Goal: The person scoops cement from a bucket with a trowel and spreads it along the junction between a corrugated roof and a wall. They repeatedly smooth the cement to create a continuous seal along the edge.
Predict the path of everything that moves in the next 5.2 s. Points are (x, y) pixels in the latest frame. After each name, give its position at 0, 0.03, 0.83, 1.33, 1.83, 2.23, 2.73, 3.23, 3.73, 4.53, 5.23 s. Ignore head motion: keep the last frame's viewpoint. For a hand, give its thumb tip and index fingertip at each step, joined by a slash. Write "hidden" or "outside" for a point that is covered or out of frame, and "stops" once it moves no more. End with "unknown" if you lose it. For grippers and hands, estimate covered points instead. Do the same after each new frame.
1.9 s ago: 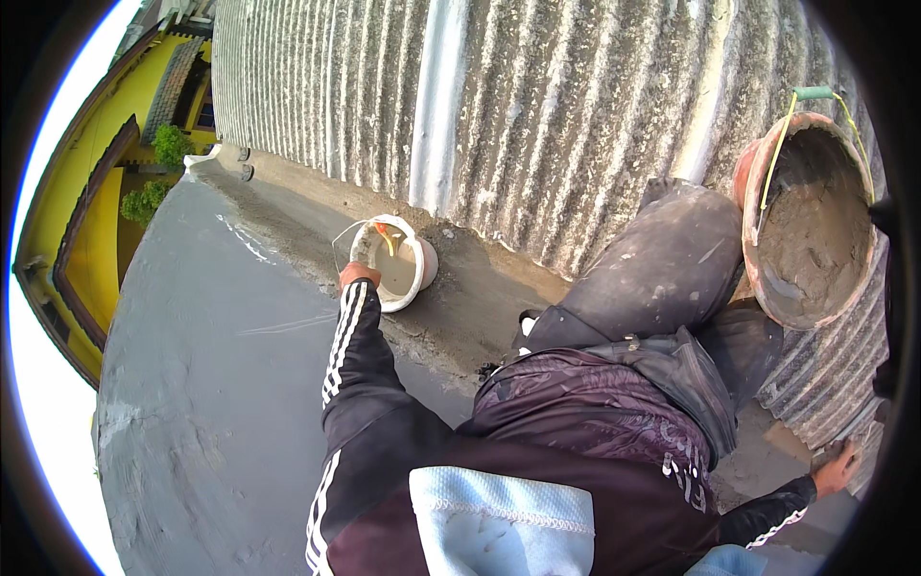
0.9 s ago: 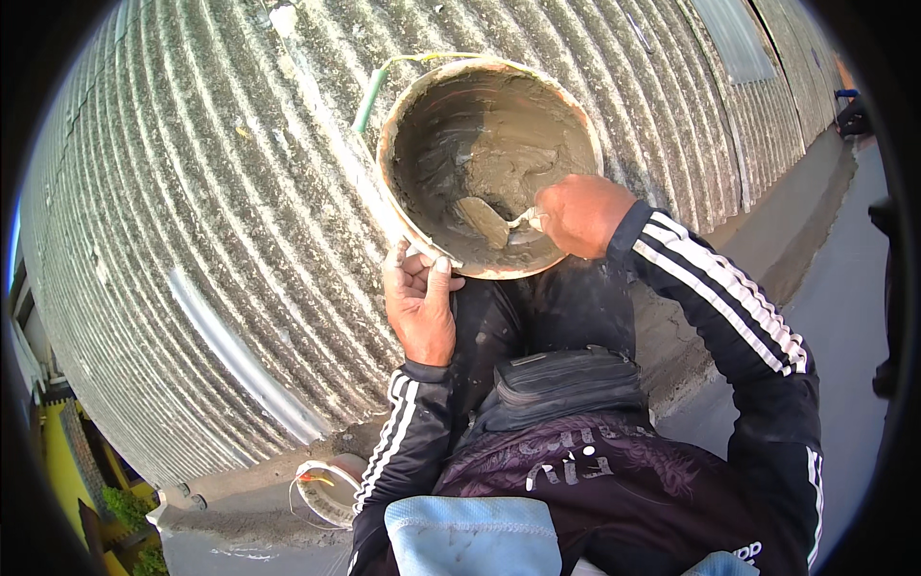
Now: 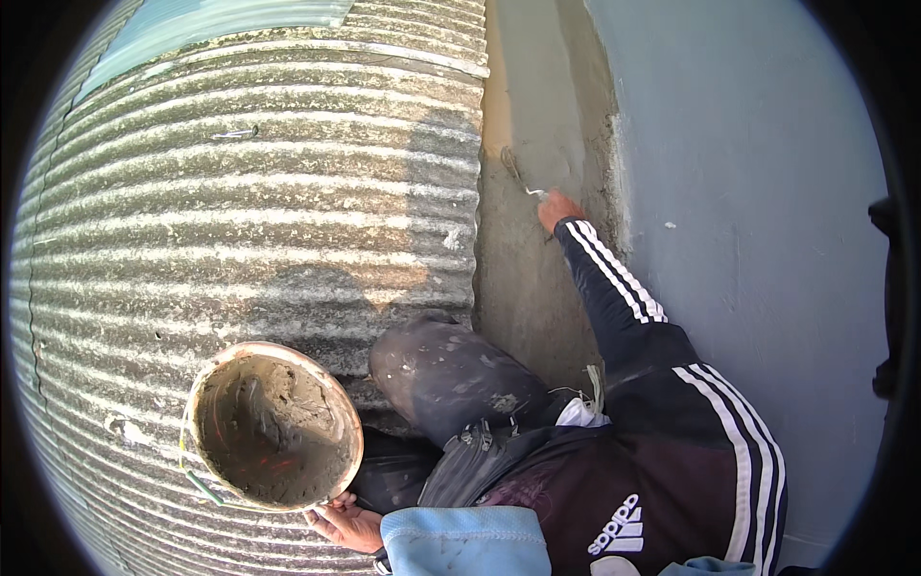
orange cement bucket: (273, 426) (273, 426) hidden hidden (275, 425) (275, 429) (276, 428) (275, 428) (274, 421) (263, 452) (260, 450)
trowel: (521, 180) (519, 183) (539, 163) (508, 219) (511, 192) (545, 152) (561, 163) (549, 166) (517, 263) (309, 417) (328, 410)
right hand: (544, 205)/(552, 202) (540, 207)/(547, 203) (547, 182)/(552, 181) (530, 237)/(531, 230) (528, 208)/(532, 203) (552, 176)/(560, 175) (556, 189)/(563, 188) (556, 188)/(562, 186) (538, 288)/(545, 276) (316, 386)/(313, 372) (341, 398)/(346, 364)

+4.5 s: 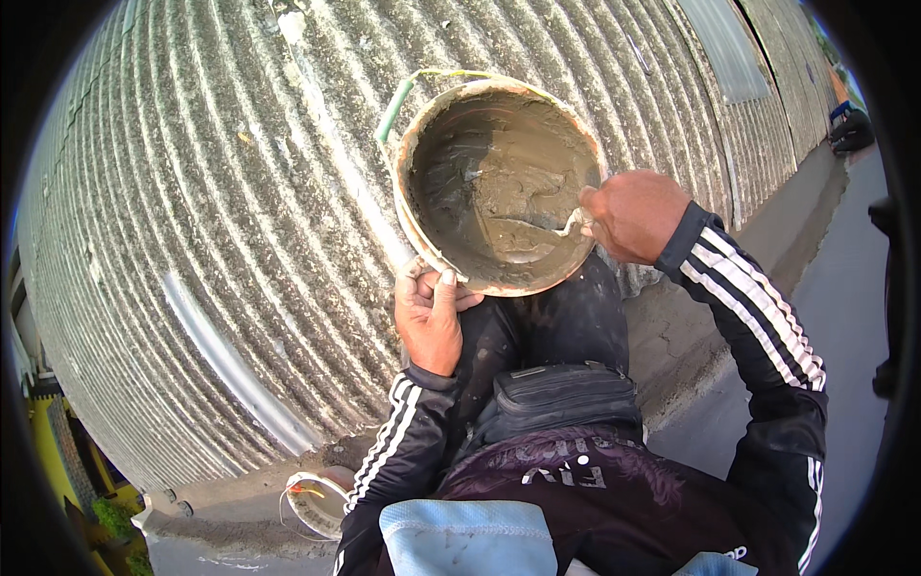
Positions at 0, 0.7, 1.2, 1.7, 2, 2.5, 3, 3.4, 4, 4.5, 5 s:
orange cement bucket: (499, 187) (505, 188) (508, 190) (480, 186) (410, 173) (375, 178) (371, 177) (374, 180) (366, 176) (375, 179) (377, 180)
trowel: (547, 225) (539, 239) (555, 259) (679, 326) (650, 353) (645, 355) (653, 344) (643, 361) (655, 340) (612, 330) (607, 328)
left hand: (447, 273)/(437, 256) (444, 272)/(435, 261) (423, 268)/(426, 254) (408, 217)/(394, 176) (333, 191)/(326, 156) (307, 201)/(299, 173) (304, 202)/(298, 174) (306, 201)/(301, 176) (301, 200)/(296, 177) (307, 204)/(302, 175) (309, 202)/(304, 177)
right hand: (608, 225)/(612, 218) (585, 249)/(603, 239) (610, 279)/(602, 295) (668, 353)/(673, 357) (630, 368)/(635, 374) (616, 367)/(619, 373) (631, 347)/(628, 352) (619, 361)/(622, 369) (637, 346)/(633, 350) (598, 354)/(605, 355) (598, 351)/(603, 353)

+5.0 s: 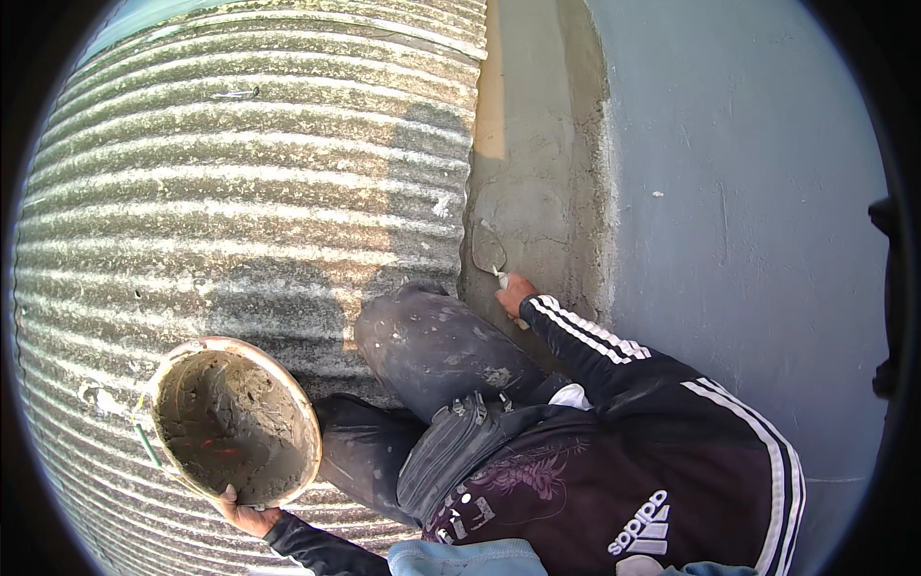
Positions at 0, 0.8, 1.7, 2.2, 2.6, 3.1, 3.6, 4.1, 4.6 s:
trowel: (492, 262) (501, 207) (547, 188) (495, 205) (497, 269) (534, 202) (495, 196) (495, 196) (517, 225)
right hand: (505, 287)/(514, 280) (518, 231)/(525, 224) (542, 215)/(550, 216) (510, 231)/(514, 236) (510, 301)/(521, 290) (535, 238)/(545, 233) (510, 224)/(518, 219) (505, 224)/(512, 222) (518, 259)/(528, 259)

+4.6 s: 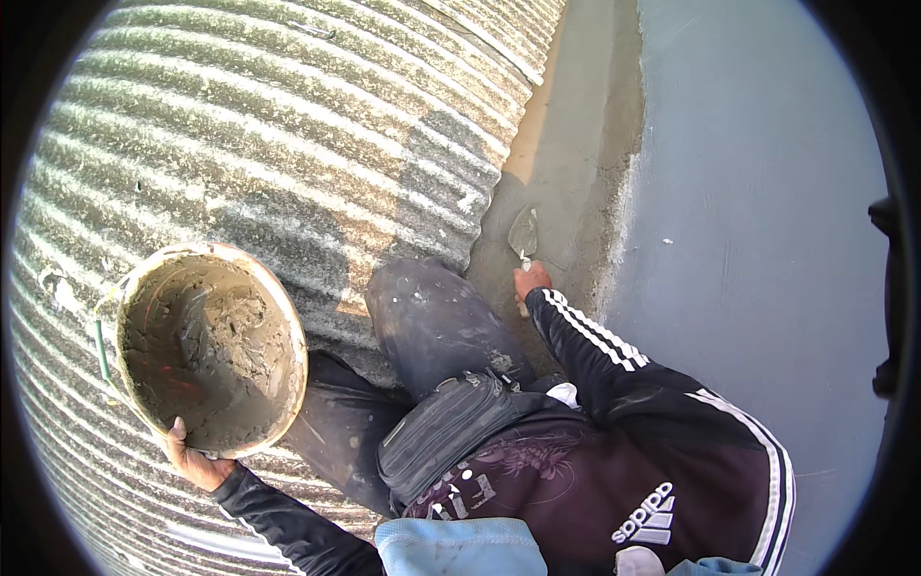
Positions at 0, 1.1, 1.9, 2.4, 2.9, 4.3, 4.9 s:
trowel: (524, 242) (244, 363) (268, 366) (269, 378) (529, 241) (528, 288) (530, 273)
left hand: (176, 423)/(163, 403) (159, 410)/(153, 388) (159, 411)/(154, 390) (162, 418)/(159, 395) (153, 420)/(151, 402) stops
right hand: (517, 273)/(525, 276) (257, 332)/(259, 299) (281, 333)/(291, 309) (330, 356)/(342, 373) (525, 280)/(521, 286) (500, 314)/(503, 319) (513, 298)/(515, 301)

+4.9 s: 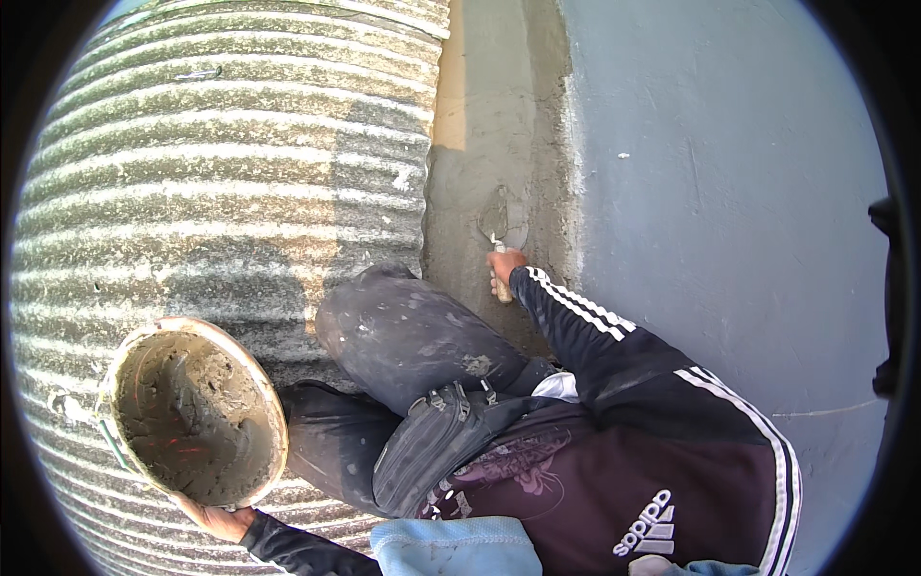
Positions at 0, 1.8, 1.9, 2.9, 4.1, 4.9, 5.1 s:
trowel: (497, 230) (457, 282) (457, 282) (501, 257) (483, 209) (225, 445) (234, 454)
right hand: (487, 261)/(490, 263) (462, 315)/(479, 307) (467, 313)/(483, 306) (496, 298)/(506, 296) (492, 256)/(506, 244) (227, 416)/(233, 405) (236, 418)/(241, 410)

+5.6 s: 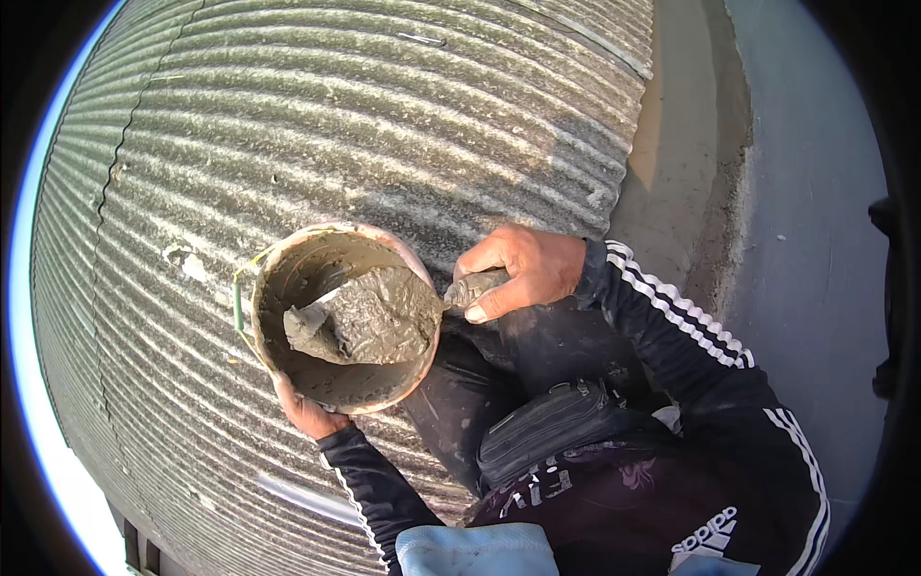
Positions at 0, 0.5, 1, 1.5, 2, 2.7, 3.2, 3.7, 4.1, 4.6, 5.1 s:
orange cement bucket: (345, 318) hidden hidden hidden hidden hidden hidden hidden (302, 350) (307, 344) (334, 333)
trowel: (389, 312) (656, 185) (621, 193) (639, 164) (641, 156) (649, 145) (633, 173) (651, 148) (651, 181) (648, 183) (667, 221)
right hand: (481, 311)/(475, 296) (660, 216)/(668, 210) (629, 224)/(634, 221) (643, 195)/(646, 192) (642, 184)/(649, 180) (653, 172)/(659, 173) (646, 197)/(648, 195) (664, 181)/(666, 177) (672, 202)/(672, 195) (669, 208)/(668, 204) (700, 237)/(702, 228)

